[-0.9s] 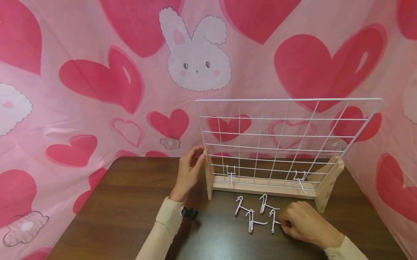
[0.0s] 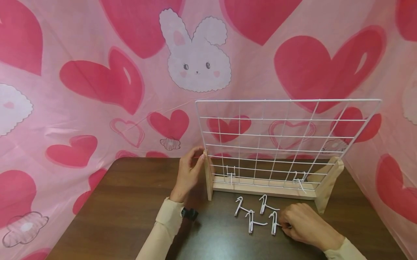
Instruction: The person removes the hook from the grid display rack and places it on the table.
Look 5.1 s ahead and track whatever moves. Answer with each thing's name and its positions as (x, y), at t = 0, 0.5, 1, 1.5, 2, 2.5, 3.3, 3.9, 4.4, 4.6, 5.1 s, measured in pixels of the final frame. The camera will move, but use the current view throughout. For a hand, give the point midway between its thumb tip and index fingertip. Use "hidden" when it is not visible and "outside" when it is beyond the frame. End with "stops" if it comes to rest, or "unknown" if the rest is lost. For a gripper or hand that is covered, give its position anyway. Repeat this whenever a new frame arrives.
white metal hook: (299, 180) (299, 180) (299, 180) (299, 180) (299, 180) (299, 180) (300, 179) (300, 179) (298, 181) (297, 184) (292, 197)
right hand: (291, 230) (289, 226) (293, 209) (303, 191) (301, 190) (303, 192) (306, 193) (307, 191) (308, 196) (307, 199) (307, 209)

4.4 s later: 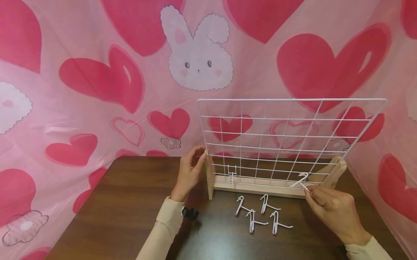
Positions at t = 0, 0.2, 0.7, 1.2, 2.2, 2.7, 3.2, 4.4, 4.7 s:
white metal hook: (300, 181) (299, 185) (293, 197) (290, 203) stops
right hand: (310, 196) (309, 199) (309, 209) (305, 213) (306, 216) (305, 214) (294, 209) (240, 184) (233, 184)

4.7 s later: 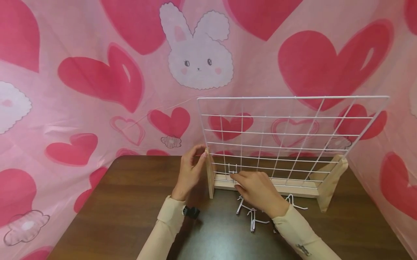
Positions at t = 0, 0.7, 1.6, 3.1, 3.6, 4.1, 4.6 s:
white metal hook: (233, 171) (232, 172) (231, 170) (268, 198) (288, 210) (303, 218) (306, 222)
right hand: (233, 183) (232, 183) (238, 179) (281, 209) (300, 220) (319, 229) (323, 233)

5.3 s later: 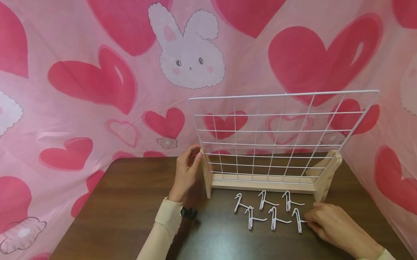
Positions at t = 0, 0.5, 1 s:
right hand: (316, 230) (315, 230) (308, 226)

